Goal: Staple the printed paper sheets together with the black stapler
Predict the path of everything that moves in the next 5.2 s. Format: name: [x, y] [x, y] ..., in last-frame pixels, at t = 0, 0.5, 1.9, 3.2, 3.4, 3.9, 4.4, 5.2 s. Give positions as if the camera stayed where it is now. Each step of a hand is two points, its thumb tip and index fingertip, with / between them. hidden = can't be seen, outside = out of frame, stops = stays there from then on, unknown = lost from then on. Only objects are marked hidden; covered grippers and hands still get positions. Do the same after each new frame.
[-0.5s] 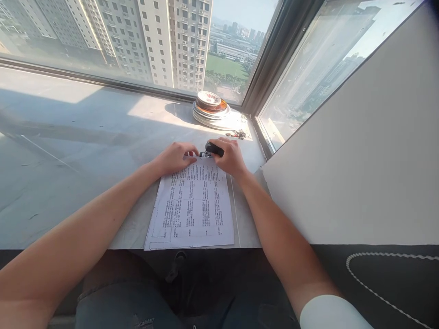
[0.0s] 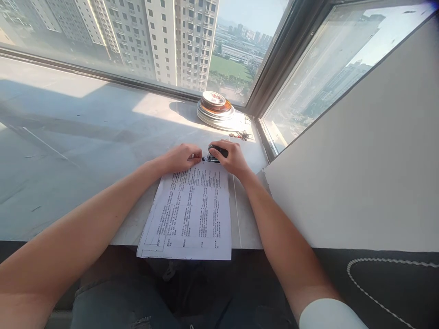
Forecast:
black stapler: [217, 153] [217, 156] [207, 150] [200, 152] stops
printed paper sheets: [189, 209] [189, 209] [190, 210] [203, 208] [205, 205] stops
left hand: [199, 161]/[200, 163] [200, 160]/[201, 162] [203, 163]/[201, 159] [202, 154]/[212, 146] [201, 151]/[213, 146] [205, 152]/[213, 147] stops
right hand: [210, 149]/[207, 149] [210, 155]/[204, 158] [211, 149]/[209, 153] [214, 161]/[212, 159] [215, 161]/[212, 160] [213, 159]/[213, 156] [213, 156]/[212, 152] [212, 156]/[213, 154]

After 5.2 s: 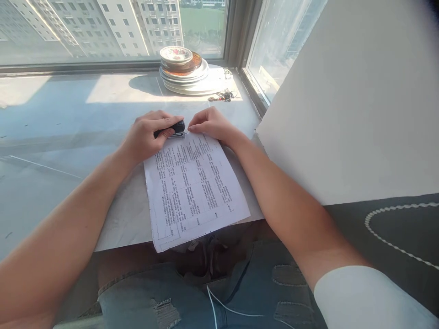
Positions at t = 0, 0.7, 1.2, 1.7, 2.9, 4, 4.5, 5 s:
black stapler: [170, 130] [172, 130] [175, 132] [178, 134] [161, 121] stops
left hand: [176, 129]/[186, 123] [178, 131]/[185, 124] [177, 132]/[189, 125] [175, 133]/[191, 127] [173, 133]/[182, 128] stops

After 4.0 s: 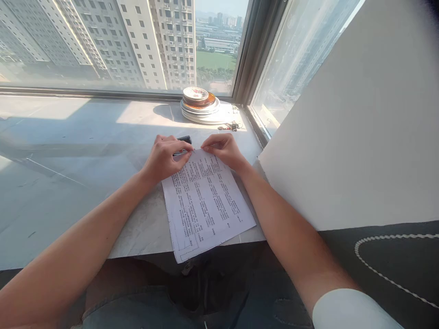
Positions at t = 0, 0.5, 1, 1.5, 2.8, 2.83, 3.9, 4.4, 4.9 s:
right hand: [202, 148]/[203, 149] [201, 150]/[202, 152] [201, 150]/[202, 151] [202, 149]/[203, 150] [203, 149]/[201, 152] [203, 149]/[201, 152] [204, 152]/[196, 155] [204, 151]/[200, 153] [203, 151]/[196, 154]

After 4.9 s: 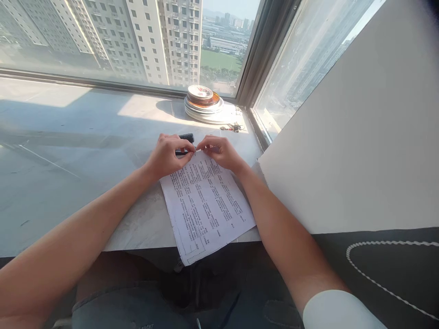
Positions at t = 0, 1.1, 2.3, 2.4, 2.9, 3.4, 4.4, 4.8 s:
right hand: [204, 150]/[197, 152] [204, 154]/[197, 158] [206, 150]/[204, 152] [206, 150]/[204, 152] [206, 152]/[202, 154] [205, 152]/[202, 154] [206, 152]/[201, 155] [210, 136]/[206, 142]

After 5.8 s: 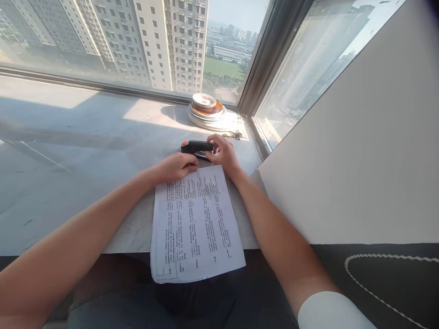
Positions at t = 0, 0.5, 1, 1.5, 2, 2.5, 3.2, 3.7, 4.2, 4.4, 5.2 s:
black stapler: [198, 148] [218, 146] [213, 149] [212, 150] [218, 151] [212, 152] [214, 178] [235, 183] [219, 183] [196, 182] [128, 185]
printed paper sheets: [195, 220] [190, 207] [187, 210] [190, 212] [191, 218] [198, 216] [201, 199] [222, 194] [209, 196] [185, 195] [113, 204]
left hand: [196, 167]/[196, 171] [187, 155]/[191, 156] [192, 164]/[195, 163] [203, 169]/[205, 163] [207, 173]/[212, 170] [207, 181]/[212, 175] [173, 150]/[183, 150] [138, 168]/[144, 159] [49, 191]/[49, 174] [50, 190]/[52, 174] [35, 175]/[38, 161]
right hand: [209, 153]/[207, 146] [216, 147]/[219, 141] [211, 140]/[213, 143] [213, 139]/[209, 143] [221, 136]/[218, 149] [206, 154]/[209, 151] [212, 181]/[217, 182] [236, 160]/[240, 156] [213, 162]/[217, 156] [191, 157]/[199, 149] [125, 158]/[129, 137]

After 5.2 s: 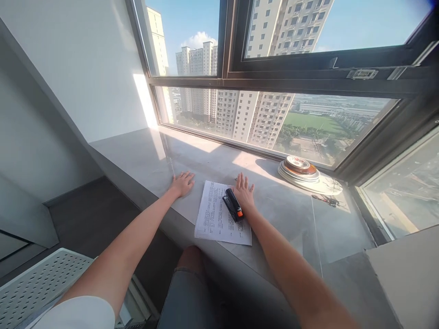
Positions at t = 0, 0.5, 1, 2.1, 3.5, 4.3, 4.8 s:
black stapler: [233, 205] [292, 232] [295, 227] stops
printed paper sheets: [223, 213] [278, 239] [281, 231] stops
left hand: [194, 181]/[194, 174] [171, 179]/[162, 176] [192, 176]/[182, 169] [205, 158]/[209, 162] [200, 160]/[202, 165] [197, 174]/[201, 176] [192, 183]/[196, 181]
right hand: [233, 186]/[239, 174] [286, 207]/[292, 198] [291, 206]/[292, 200] [292, 206]/[291, 200] stops

